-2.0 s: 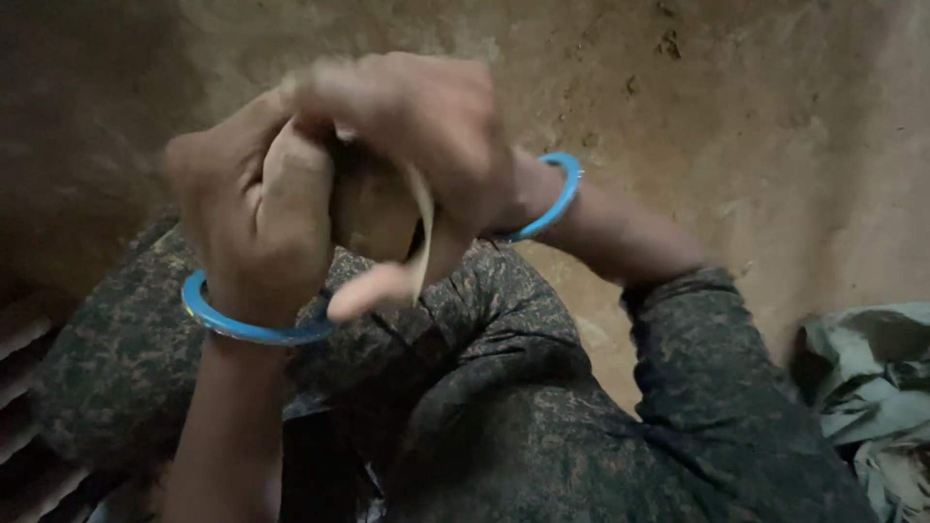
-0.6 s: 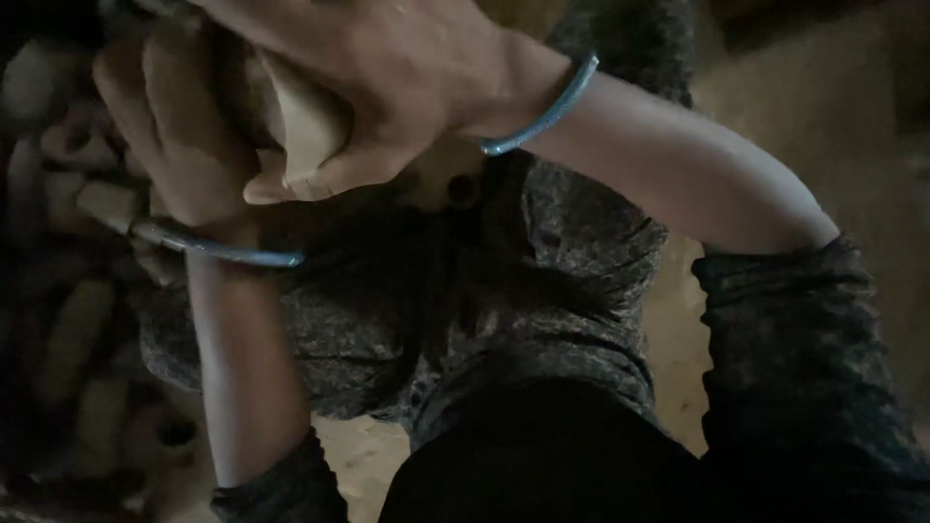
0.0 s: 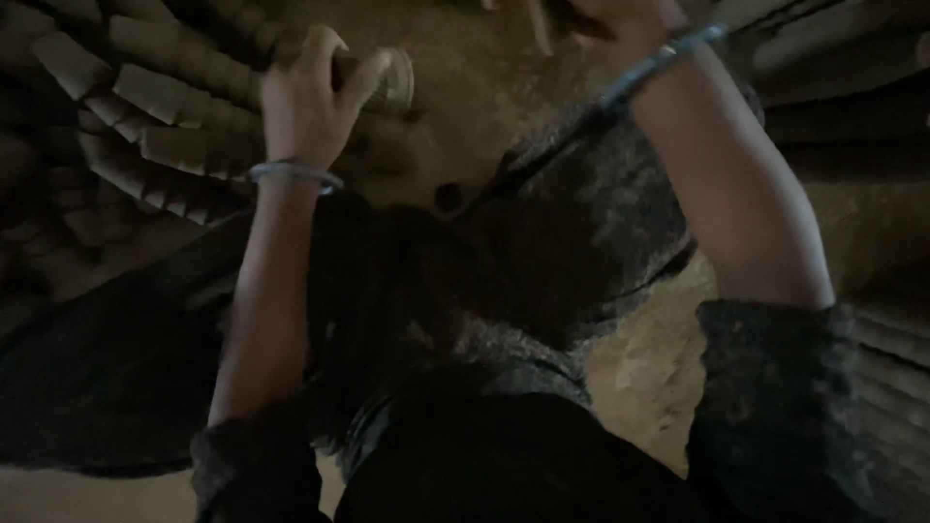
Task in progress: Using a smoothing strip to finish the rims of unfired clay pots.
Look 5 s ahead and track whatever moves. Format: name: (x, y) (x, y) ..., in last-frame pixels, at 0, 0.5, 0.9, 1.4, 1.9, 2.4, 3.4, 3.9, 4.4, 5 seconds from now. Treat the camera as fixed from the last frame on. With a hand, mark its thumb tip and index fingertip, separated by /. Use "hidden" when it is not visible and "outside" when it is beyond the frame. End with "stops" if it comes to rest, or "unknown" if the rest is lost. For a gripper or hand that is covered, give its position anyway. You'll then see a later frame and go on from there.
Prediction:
pale smoothing strip: (543, 25) (697, 34) (666, 42) (570, 18) (549, 6) (437, 186) (436, 136) (429, 136) (415, 134) outside
unfired clay cup: (378, 80) (389, 96) (398, 107) stops
unfired clay cup: (449, 196) (449, 196) (449, 196) (439, 207) (433, 213) (292, 228) hidden (280, 186) (331, 150) (302, 152)
left hand: (371, 65)/(344, 65) (399, 123)/(399, 100) (421, 154)/(427, 132) (453, 218)/(457, 205) (460, 200)/(461, 181) (406, 94)/(442, 95) (349, 97)/(360, 110) (373, 115)/(372, 105) (390, 130)/(387, 109) (331, 98)/(363, 121)
right hand: (473, 8)/outside (671, 41)/outside (620, 110)/(603, 44) (528, 63)/outside (497, 39)/outside (419, 216)/(375, 112) (418, 75)/(387, 109) (398, 131)/(380, 114) (374, 164)/(375, 104) (474, 4)/outside

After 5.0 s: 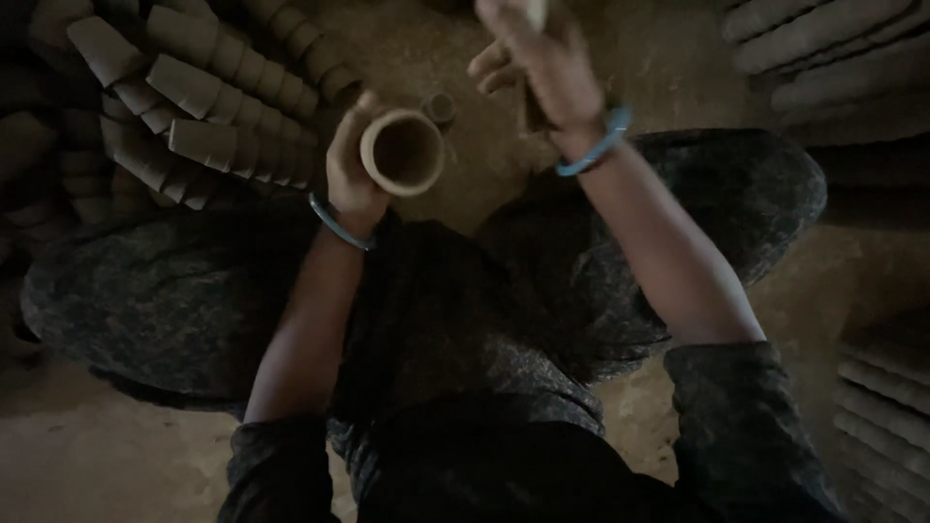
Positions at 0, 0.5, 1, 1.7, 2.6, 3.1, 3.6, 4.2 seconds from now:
pale smoothing strip: (533, 22) (563, 40) (540, 46) (441, 148) (428, 206) (438, 132) (424, 164) (412, 153)
unfired clay cup: (403, 151) (433, 104) (441, 101) stops
unfired clay cup: hidden hidden (377, 170) (377, 124) (410, 187) (411, 175) (405, 153) (396, 163)
left hand: (359, 107)/(387, 131) (426, 110)/(424, 87) (387, 153)/(366, 147) (340, 97)/(368, 78) (403, 151)/(419, 151) (376, 148)/(401, 149) (369, 136)/(388, 162) (403, 149)/(411, 163)
right hand: (503, 30)/(487, 0) (500, 56)/(520, 61) (473, 58)/(510, 38) (411, 185)/(410, 58) (396, 226)/(390, 146) (408, 105)/(399, 107) (387, 181)/(395, 117) (376, 165)/(393, 110)

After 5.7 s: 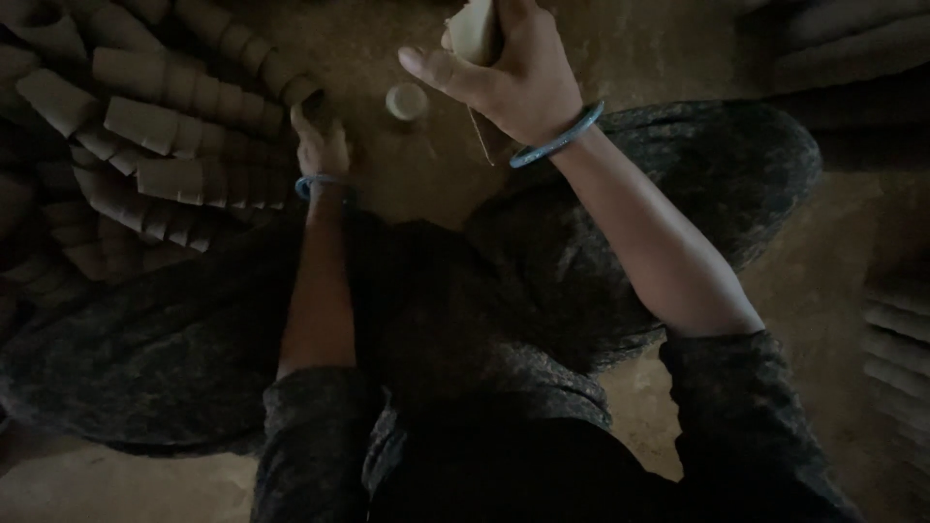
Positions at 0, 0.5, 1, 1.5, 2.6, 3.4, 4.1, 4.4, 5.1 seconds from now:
pale smoothing strip: (472, 32) (423, 85) (396, 222) (395, 195) (434, 182) (509, 46) (511, 84) (518, 84) (497, 78)
unfired clay cup: hidden (357, 148) (370, 199) (347, 185) (347, 208) (382, 88) (387, 107) stops
left hand: (361, 125)/(320, 93) (336, 129)/(353, 121) (378, 169)/(369, 152) (373, 158)/(361, 134) (341, 150)/(363, 163) (421, 106)/(414, 81) (340, 151)/(317, 119) (340, 136)/(320, 115) (357, 168)/(344, 159)
right hand: (432, 71)/(449, 13) (386, 117)/(397, 26) (366, 241)/(341, 148) (367, 205)/(376, 126) (367, 140)/(375, 181) (459, 80)/(458, 13) (457, 125)/(460, 36) (463, 125)/(470, 39) (440, 119)/(451, 32)

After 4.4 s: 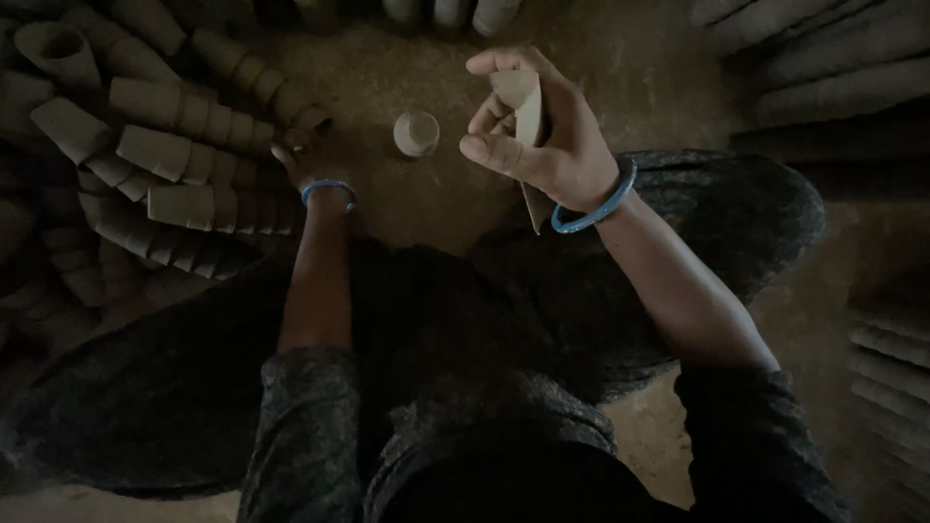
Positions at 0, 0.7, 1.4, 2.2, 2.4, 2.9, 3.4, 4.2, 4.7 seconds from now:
pale smoothing strip: (525, 109) (505, 103) (445, 141) (406, 163) (406, 142) (417, 203) (410, 186) (542, 73) (521, 82)
unfired clay cup: hidden hidden (276, 160) (379, 249) (339, 210) (361, 244) (368, 218) (423, 89) (421, 89)
left hand: (340, 152)/(320, 132) (355, 184)/(342, 174) (212, 134)/(271, 108) (364, 181)/(386, 184) (292, 161)/(319, 156) (347, 177)/(341, 170) (350, 172)/(368, 191) (415, 94)/(388, 67) (450, 124)/(417, 85)
right hand: (473, 146)/(479, 67) (451, 140)/(462, 60) (407, 186)/(411, 70) (368, 131)/(389, 155) (378, 172)/(372, 97) (375, 184)/(375, 191) (372, 203)/(381, 168) (507, 46)/(494, 52) (481, 91)/(481, 33)

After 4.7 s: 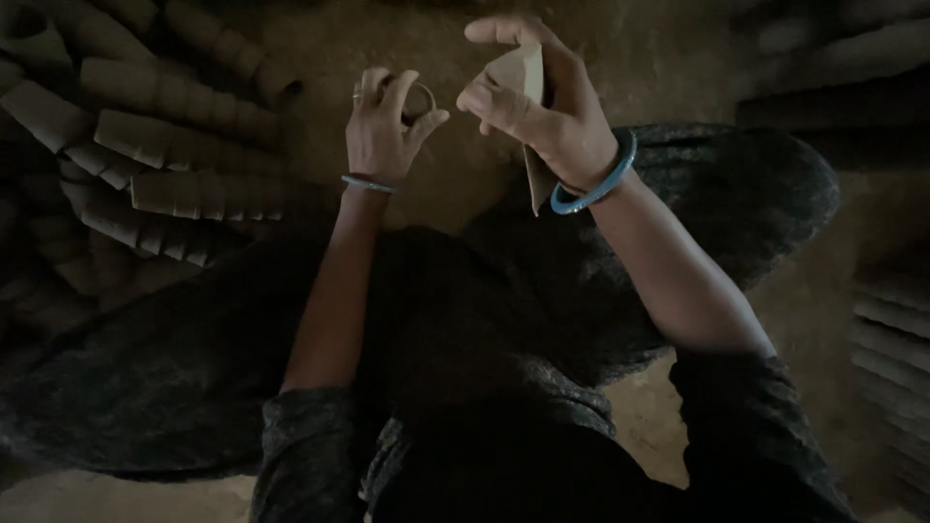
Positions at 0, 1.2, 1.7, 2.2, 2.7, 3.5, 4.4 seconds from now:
pale smoothing strip: (523, 84) (504, 107) (501, 103) (455, 109) (419, 238) (427, 192) (402, 212)
unfired clay cup: (413, 102) (419, 124) stops
unfired clay cup: hidden (320, 159) (334, 151) (317, 120) (384, 186) (396, 192) (386, 189)
left hand: (447, 116)/(410, 75) (335, 151)/(330, 153) (346, 141)/(328, 137) (253, 117)/(286, 91) (333, 130)/(373, 131) (358, 162)/(367, 148) (389, 174)/(374, 157)
right hand: (479, 99)/(478, 28) (454, 125)/(449, 54) (451, 124)/(449, 59) (413, 144)/(422, 58) (394, 269)/(353, 168) (376, 151)/(372, 165) (373, 237)/(366, 150)

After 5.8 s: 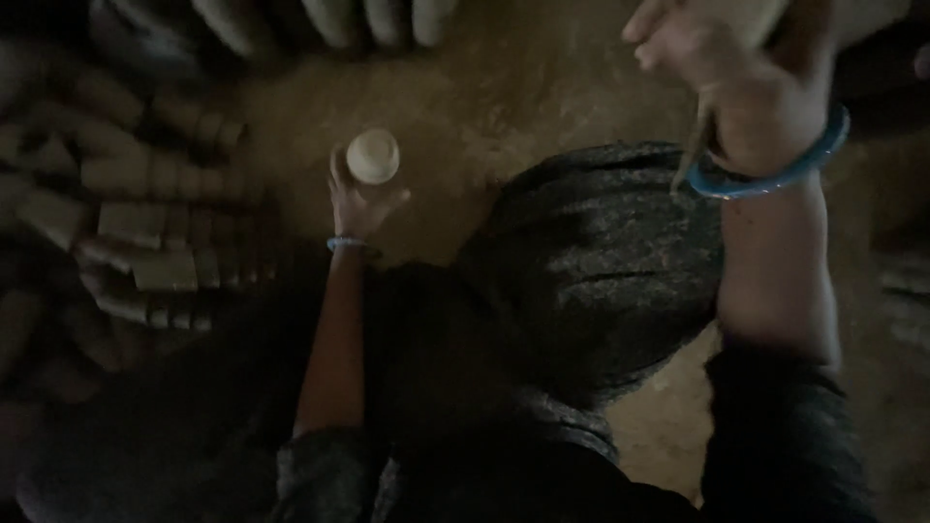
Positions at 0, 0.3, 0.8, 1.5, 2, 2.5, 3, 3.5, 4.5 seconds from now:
pale smoothing strip: (734, 51) (837, 64) (804, 185) (776, 325) (750, 376) (744, 367) (658, 246) (520, 170) (470, 136)
unfired clay cup: (373, 155) (349, 156) (454, 192) (420, 17) (384, 97) hidden hidden hidden hidden
stack of nested clay cups: (196, 119) (196, 119) (196, 119) (196, 119) (196, 119) (196, 119) (196, 119) (196, 119) (238, 92)
left hand: (409, 193)/(334, 142) (445, 161)/(394, 103) (501, 144)/(458, 97) (484, 147)/(443, 120) (450, 112)/(414, 96) (466, 155)/(450, 143) (341, 246)/(345, 251) (303, 198)/(292, 194) (267, 90)/(230, 105)
right hand: (627, 91)/(645, 56) (805, 91)/(777, 7) outside/(873, 87) (758, 279)/(711, 280) (777, 368)/(713, 346) (788, 379)/(689, 305) (588, 281)/(606, 185) (475, 200)/(462, 115) (433, 175)/(420, 72)

